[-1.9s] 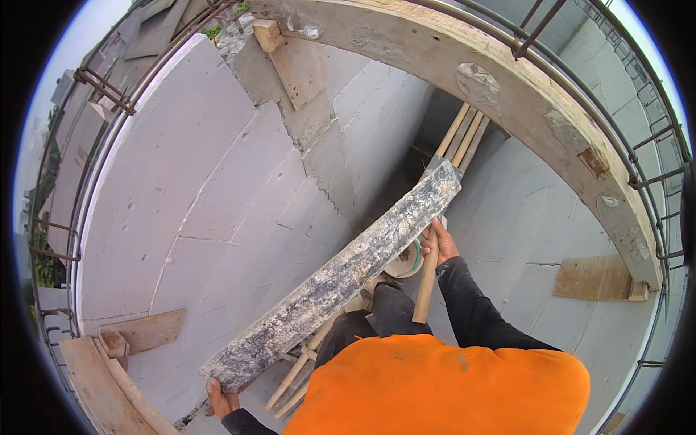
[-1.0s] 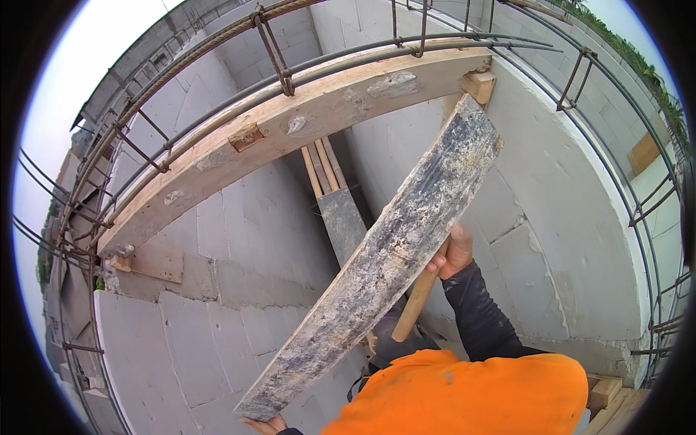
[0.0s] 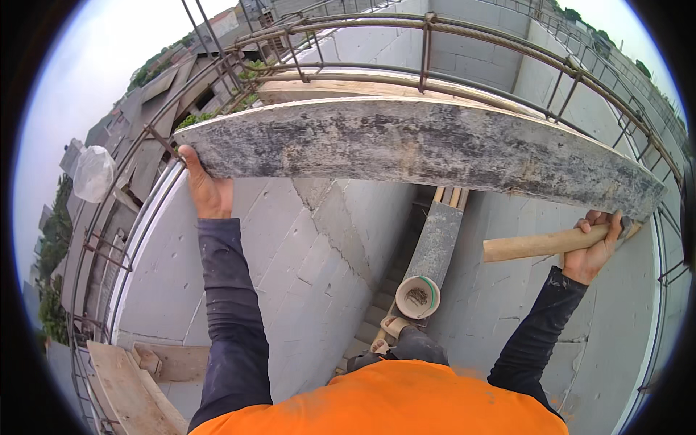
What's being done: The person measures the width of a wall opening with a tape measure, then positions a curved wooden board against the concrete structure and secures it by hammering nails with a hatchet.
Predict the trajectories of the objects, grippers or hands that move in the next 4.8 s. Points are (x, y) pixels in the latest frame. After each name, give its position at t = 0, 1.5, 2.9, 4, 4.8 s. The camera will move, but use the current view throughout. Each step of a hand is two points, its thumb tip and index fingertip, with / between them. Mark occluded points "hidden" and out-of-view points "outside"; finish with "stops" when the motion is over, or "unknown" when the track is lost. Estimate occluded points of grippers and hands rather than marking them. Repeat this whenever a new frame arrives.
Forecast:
cement-stained dark wooden board: (424, 144) (425, 85) (469, 125) hidden hidden
wooden-handled hatchet: (560, 241) (573, 230) (547, 246) (444, 335) (418, 315)
left hand: (181, 153)/(204, 132) (300, 105)/(309, 129) (276, 103)/(283, 120) (301, 365)/(304, 368) (352, 416)/(343, 419)
right hand: (617, 215)/(611, 215) (616, 203)/(610, 198) (610, 210)/(597, 212) (414, 331)/(421, 329) (411, 321)/(417, 319)

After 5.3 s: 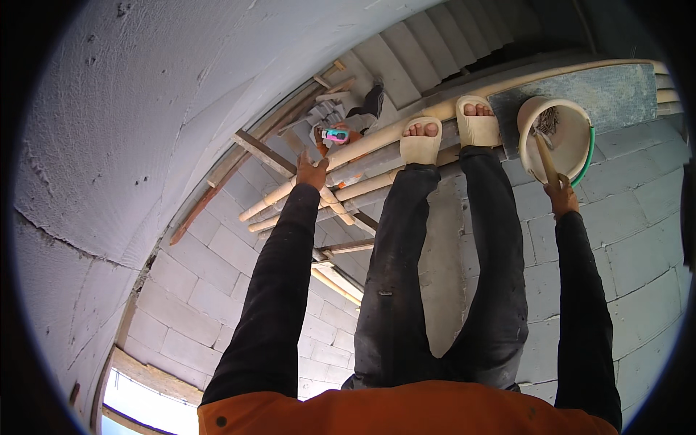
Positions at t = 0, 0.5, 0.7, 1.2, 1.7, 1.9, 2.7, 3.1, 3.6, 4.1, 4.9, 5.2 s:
wooden-handled hatchet: (549, 169) (545, 169) (546, 170) (547, 163) (541, 150) (541, 148) (562, 190) stops
pink and teal tape measure: (335, 135) (322, 153) (313, 166) (345, 177) (387, 192) (422, 200) hidden hidden hidden hidden outside outside
left hand: (327, 160)/(306, 145) (327, 147)/(312, 144) (316, 160)/(311, 157) (344, 179)/(339, 158) (384, 197)/(382, 163) (427, 215)/(409, 149) unknown
right hand: (545, 185)/(558, 174) (544, 197)/(557, 187) (541, 196)/(552, 183) (537, 184)/(548, 174) (509, 169)/(527, 168) (525, 164)/(549, 166) unknown

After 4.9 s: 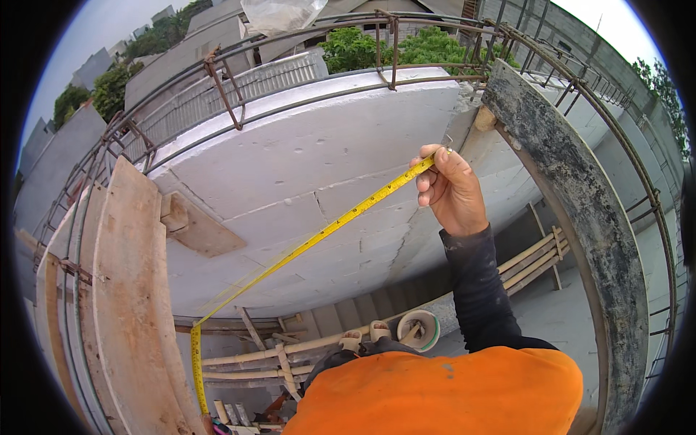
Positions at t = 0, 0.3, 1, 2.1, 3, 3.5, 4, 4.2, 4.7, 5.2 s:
pink and teal tape measure: (219, 428) (227, 432) outside (287, 413) (288, 421) (293, 432) outside outside outside outside
left hand: (204, 415)/(216, 422) (219, 424)/(224, 425) (244, 424)/(254, 427) (267, 398)/(280, 399) (269, 407)/(283, 405) (270, 414)/(285, 414) (268, 420)/(286, 421) (265, 425)/(284, 427) (260, 430)/(283, 434) (260, 433)/outside
right hand: (451, 145)/(427, 148) (547, 116)/(526, 109) (550, 124)/(542, 122) (483, 109)/(472, 101) (489, 93)/(481, 92) stops

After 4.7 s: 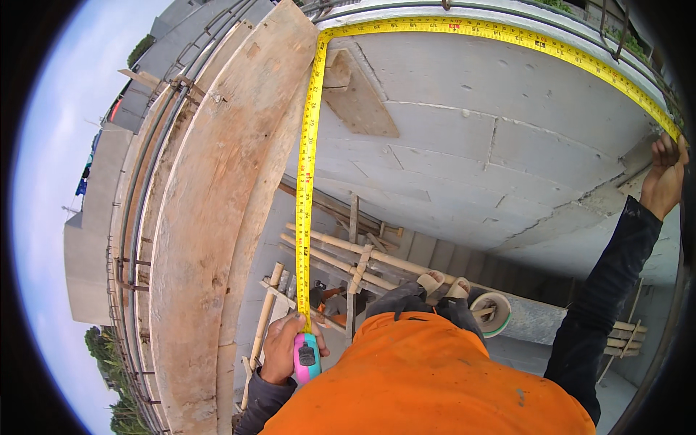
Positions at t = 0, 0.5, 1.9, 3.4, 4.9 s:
pink and teal tape measure: (307, 358) (303, 361) (437, 291) (520, 376) outside
left hand: (298, 316)/(315, 331) (295, 319)/(312, 338) (398, 230)/(397, 236) (524, 255)/(515, 248) (559, 363)/(571, 353)

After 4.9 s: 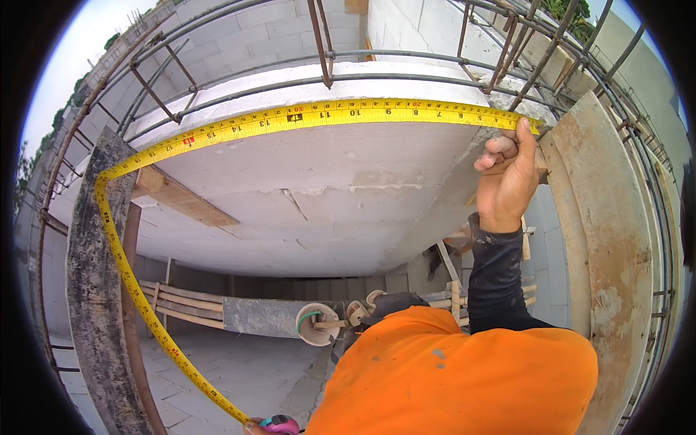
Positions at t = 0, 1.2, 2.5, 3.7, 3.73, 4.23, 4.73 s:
pink and teal tape measure: (281, 425) outside outside outside outside outside outside
left hand: (260, 424)/(251, 423) (223, 428)/(239, 431) outside (170, 426)/outside (172, 429)/outside (176, 431)/outside (218, 434)/outside
right hand: (527, 126)/(505, 126) (533, 127)/(520, 135) (535, 133)/(511, 137) (533, 134)/(522, 142) (531, 132)/(520, 141) (526, 125)/(515, 132) (530, 134)/(513, 130)

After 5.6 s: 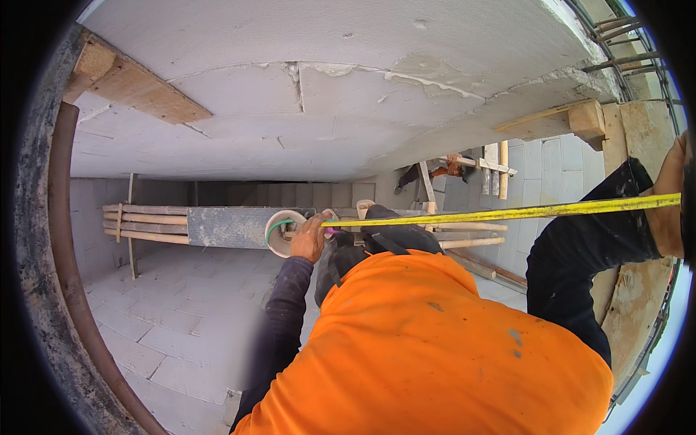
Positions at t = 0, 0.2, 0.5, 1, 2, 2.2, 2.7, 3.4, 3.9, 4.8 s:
pink and teal tape measure: (329, 225) (364, 206) (397, 166) (429, 166) (427, 179) (416, 181) hidden hidden hidden hidden
left hand: (324, 228)/(324, 219) (354, 218)/(352, 202) (336, 233)/(332, 223) (287, 252)/(283, 246) (301, 291)/(296, 288) (300, 298)/(296, 295) (285, 311)/(280, 307) unknown

